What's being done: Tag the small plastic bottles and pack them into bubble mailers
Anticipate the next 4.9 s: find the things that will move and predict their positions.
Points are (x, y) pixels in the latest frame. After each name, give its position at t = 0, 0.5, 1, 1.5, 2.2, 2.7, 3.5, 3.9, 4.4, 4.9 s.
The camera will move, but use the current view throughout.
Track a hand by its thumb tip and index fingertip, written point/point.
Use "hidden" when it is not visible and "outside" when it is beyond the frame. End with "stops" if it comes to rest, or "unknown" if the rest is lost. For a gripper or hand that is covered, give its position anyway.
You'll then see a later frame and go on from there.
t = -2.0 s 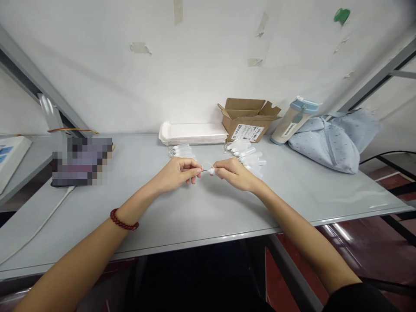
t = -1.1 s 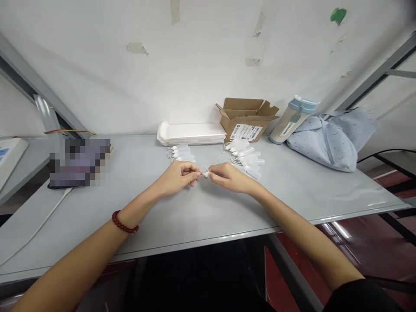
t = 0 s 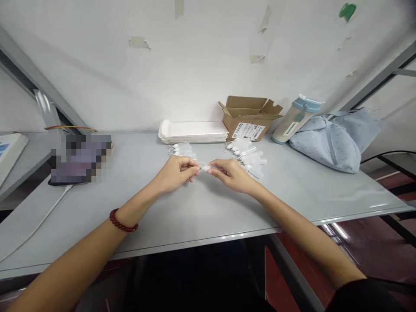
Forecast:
small clear plastic bottle with white cap and key ring: (210, 168) (209, 169) (209, 166) (208, 173) (204, 174) (187, 166) (189, 166) (191, 166) (192, 170) (192, 170)
small clear plastic bottle with white cap and key ring: hidden hidden hidden hidden hidden hidden hidden (239, 169) (224, 176) (217, 181)
left hand: (200, 169)/(199, 174) (201, 169)/(199, 174) (200, 170)/(201, 165) (200, 173)/(199, 177) (195, 174)/(193, 178) (173, 168)/(170, 173) (183, 167)/(175, 171) (186, 167)/(176, 173) (194, 166)/(195, 163) (201, 168)/(200, 177)
right hand: (207, 170)/(208, 173) (207, 170)/(207, 175) (209, 164)/(217, 176) (206, 172)/(207, 179) (206, 173)/(209, 178) (235, 160)/(230, 158) (237, 173)/(243, 171) (237, 176)/(240, 175) (220, 172)/(221, 173) (214, 171)/(213, 180)

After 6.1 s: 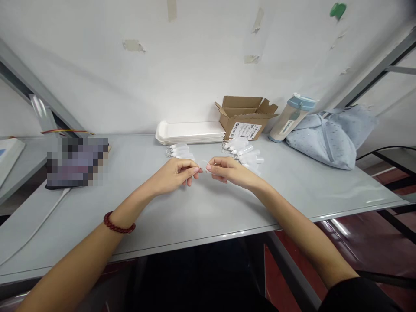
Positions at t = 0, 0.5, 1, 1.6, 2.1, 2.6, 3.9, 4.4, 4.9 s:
small clear plastic bottle with white cap and key ring: (212, 170) (211, 174) (208, 178) (207, 178) (202, 174) (180, 147) stops
left hand: (200, 169)/(199, 179) (200, 174)/(199, 183) (203, 181)/(198, 192) (201, 182)/(193, 193) (192, 172)/(189, 178) (167, 151)/(170, 149) (200, 166)/(201, 171) (201, 172)/(200, 174) (200, 169)/(201, 170)
right hand: (206, 167)/(210, 175) (205, 173)/(211, 179) (202, 178)/(210, 182) (201, 180)/(207, 184) (204, 169)/(206, 175) (232, 160)/(230, 159) (207, 178)/(204, 176) (207, 171)/(205, 172) (206, 172)/(205, 173)

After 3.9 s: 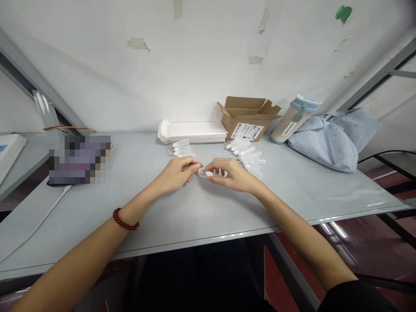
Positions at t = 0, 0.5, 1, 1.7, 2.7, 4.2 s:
left hand: (202, 166)/(203, 170) (204, 172)/(202, 174) (202, 168)/(203, 170) (203, 169)/(203, 171) (208, 176)/(206, 182) (203, 167)/(202, 175)
right hand: (209, 177)/(206, 176) (209, 171)/(207, 172) (208, 172)/(207, 173) (208, 171)/(207, 173) (208, 178)/(209, 181) (207, 169)/(208, 171)

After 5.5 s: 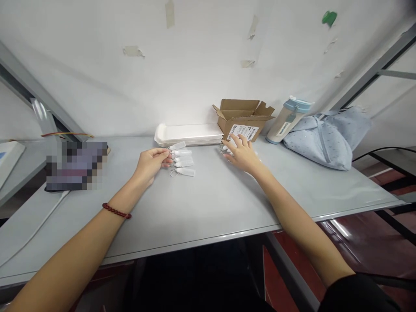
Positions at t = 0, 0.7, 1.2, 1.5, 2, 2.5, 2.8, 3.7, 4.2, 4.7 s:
small clear plastic bottle with white cap and key ring: hidden (229, 150) (219, 148) (211, 154) (208, 157) (207, 159) (207, 160) (205, 165) (205, 166) (205, 169)
left hand: (170, 153)/(171, 153) (167, 153)/(165, 147) (186, 160)/(188, 157) (197, 167)/(197, 164) (194, 161)/(193, 165) (195, 161)/(194, 165) (194, 163)/(193, 167) (195, 165)/(194, 169) (197, 166)/(195, 173) (197, 169)/(195, 176)
right hand: (226, 154)/(223, 141) (232, 150)/(223, 148) (224, 143)/(223, 145) (218, 147)/(218, 153) (214, 149)/(217, 156) (213, 152)/(215, 158) (212, 154)/(215, 159) (204, 164)/(207, 166) (204, 164)/(205, 169) (204, 165)/(206, 174)

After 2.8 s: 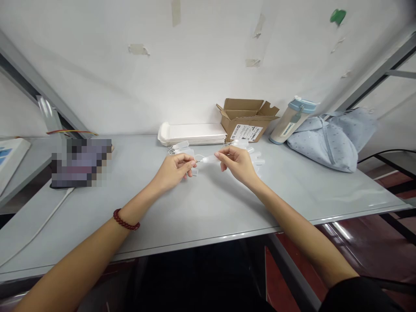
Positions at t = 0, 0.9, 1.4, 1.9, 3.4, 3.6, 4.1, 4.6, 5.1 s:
small clear plastic bottle with white cap and key ring: (210, 159) (209, 164) (208, 165) (209, 169) (197, 151) (184, 143) (185, 150) (185, 150) hidden
small clear plastic bottle with white cap and key ring: hidden hidden hidden hidden hidden hidden hidden (236, 150) (218, 152)
left hand: (197, 163)/(196, 166) (198, 165)/(197, 169) (200, 166)/(198, 172) (201, 169)/(199, 176) (186, 155)/(184, 158) (174, 150)/(174, 152) (171, 153)/(172, 147) (171, 154)/(172, 147) (195, 161)/(197, 159)
right hand: (215, 153)/(218, 158) (208, 163)/(210, 166) (208, 163)/(208, 169) (207, 164)/(209, 173) (223, 153)/(221, 153) (235, 151)/(229, 147) (237, 151)/(232, 147) (238, 151)/(234, 146) (224, 147)/(221, 151)

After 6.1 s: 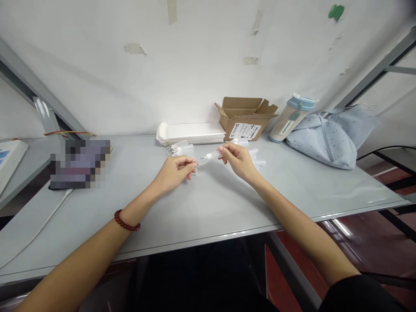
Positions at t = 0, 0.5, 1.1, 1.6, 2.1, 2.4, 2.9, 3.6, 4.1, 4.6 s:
small clear plastic bottle with white cap and key ring: (213, 155) (213, 157) (210, 160) (209, 165) (210, 161) (211, 160) (209, 165) (209, 164) (208, 162) (185, 148)
left hand: (198, 164)/(198, 168) (199, 166)/(201, 170) (200, 168)/(201, 174) (200, 171)/(201, 180) (201, 170)/(202, 170) (200, 167)/(200, 170) (198, 170)/(200, 174) (199, 169)/(200, 171) (200, 166)/(200, 167) (176, 149)/(175, 154)
right hand: (219, 146)/(218, 154) (218, 147)/(217, 155) (215, 150)/(215, 159) (212, 157)/(213, 164) (215, 153)/(215, 160) (215, 152)/(215, 160) (212, 157)/(213, 164) (212, 155)/(211, 164) (213, 153)/(215, 165) (236, 144)/(232, 144)

